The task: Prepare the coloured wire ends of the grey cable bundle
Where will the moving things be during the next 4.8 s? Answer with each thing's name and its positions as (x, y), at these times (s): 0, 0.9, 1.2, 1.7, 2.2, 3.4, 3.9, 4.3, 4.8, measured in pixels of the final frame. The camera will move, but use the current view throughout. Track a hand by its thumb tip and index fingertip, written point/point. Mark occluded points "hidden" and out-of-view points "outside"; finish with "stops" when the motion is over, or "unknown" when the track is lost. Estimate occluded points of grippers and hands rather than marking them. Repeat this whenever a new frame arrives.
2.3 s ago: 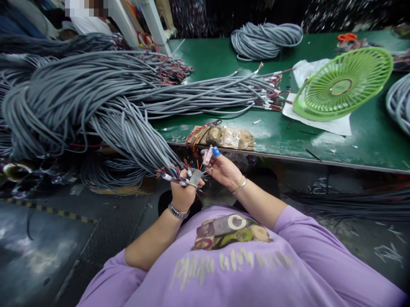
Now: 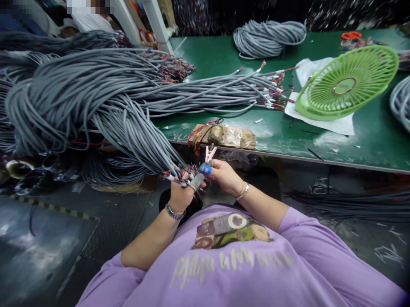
right hand: (202, 170)/(204, 170) (215, 147)/(207, 158) (214, 143)/(205, 155) (217, 141)/(205, 154) (214, 144)/(205, 153) (216, 144)/(208, 156) (213, 142)/(206, 151) (216, 142)/(206, 153) (211, 161)/(206, 167)

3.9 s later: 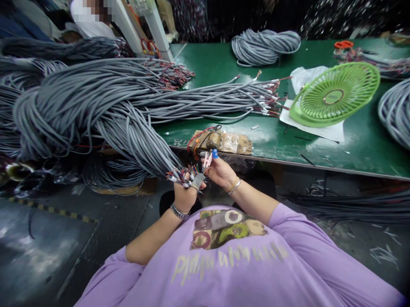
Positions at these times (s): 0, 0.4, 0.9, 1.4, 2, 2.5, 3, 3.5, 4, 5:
grey cable bundle with coloured wire ends: (136, 140) (138, 141) (137, 140) (136, 140) (136, 141) (136, 141) (137, 140) (136, 141) (139, 140) (121, 147)
left hand: (202, 175)/(202, 183) (200, 178)/(199, 185) (199, 176)/(201, 184) (201, 181)/(202, 187) (200, 182)/(200, 192) (199, 180)/(198, 188) (204, 174)/(204, 181) (204, 176)/(205, 182) (201, 178)/(200, 186) (193, 185)/(195, 182)
right hand: (212, 147)/(205, 156) (215, 148)/(205, 158) (210, 166)/(205, 172) (202, 176)/(208, 179) (206, 179)/(207, 179) (207, 170)/(210, 173) (214, 152)/(208, 164) (211, 148)/(205, 156) (218, 148)/(207, 159) (222, 180)/(221, 180)

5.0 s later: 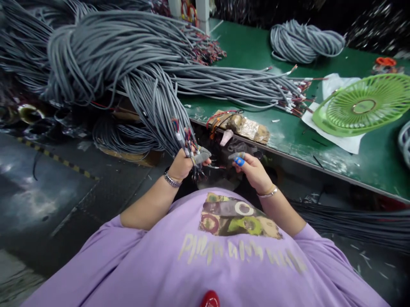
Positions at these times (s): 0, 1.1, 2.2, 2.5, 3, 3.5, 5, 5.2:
grey cable bundle with coloured wire ends: (154, 101) (161, 106) (163, 101) stops
left hand: (209, 156)/(208, 156) (216, 164)/(219, 159) (220, 160)/(213, 164) (220, 166)/(214, 168) (208, 153)/(206, 161) (215, 167)/(209, 170) (213, 158)/(210, 164) (215, 164)/(210, 170)
right hand: (235, 159)/(233, 160) (226, 154)/(227, 156) (216, 154)/(219, 153) (218, 156)/(219, 157) (225, 155)/(223, 154) (210, 157)/(213, 158) (214, 153)/(215, 156) (211, 152)/(213, 157)

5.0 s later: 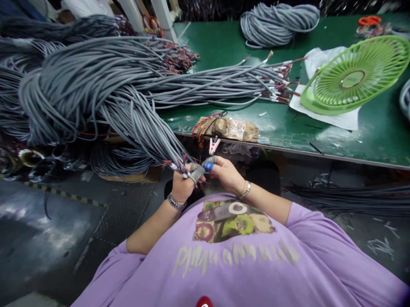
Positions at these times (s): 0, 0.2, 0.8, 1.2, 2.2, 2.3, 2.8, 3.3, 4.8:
left hand: (205, 170)/(204, 176) (208, 175)/(204, 182) (200, 168)/(201, 175) (198, 166)/(199, 174) (201, 165)/(199, 173) (203, 165)/(200, 173) (210, 163)/(205, 167) (212, 164)/(205, 170) (211, 165)/(205, 174)
right hand: (204, 165)/(206, 166) (200, 165)/(205, 168) (204, 167)/(208, 168) (204, 170)/(208, 171) (222, 147)/(217, 156) (226, 141)/(218, 151) (217, 134)/(210, 146) stops

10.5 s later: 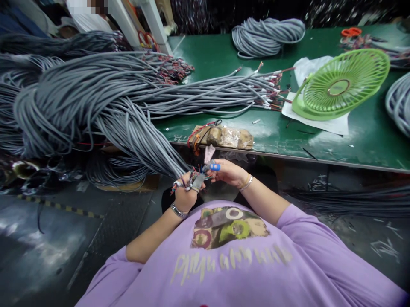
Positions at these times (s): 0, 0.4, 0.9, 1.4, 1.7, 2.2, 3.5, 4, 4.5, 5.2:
right hand: (210, 167)/(210, 169) (204, 177)/(205, 176) (205, 175)/(208, 174) (203, 172)/(208, 176) (203, 171)/(207, 175) (199, 170)/(205, 173) (199, 171)/(205, 174) (198, 170)/(203, 173) (216, 149)/(207, 162) (212, 145)/(208, 157)

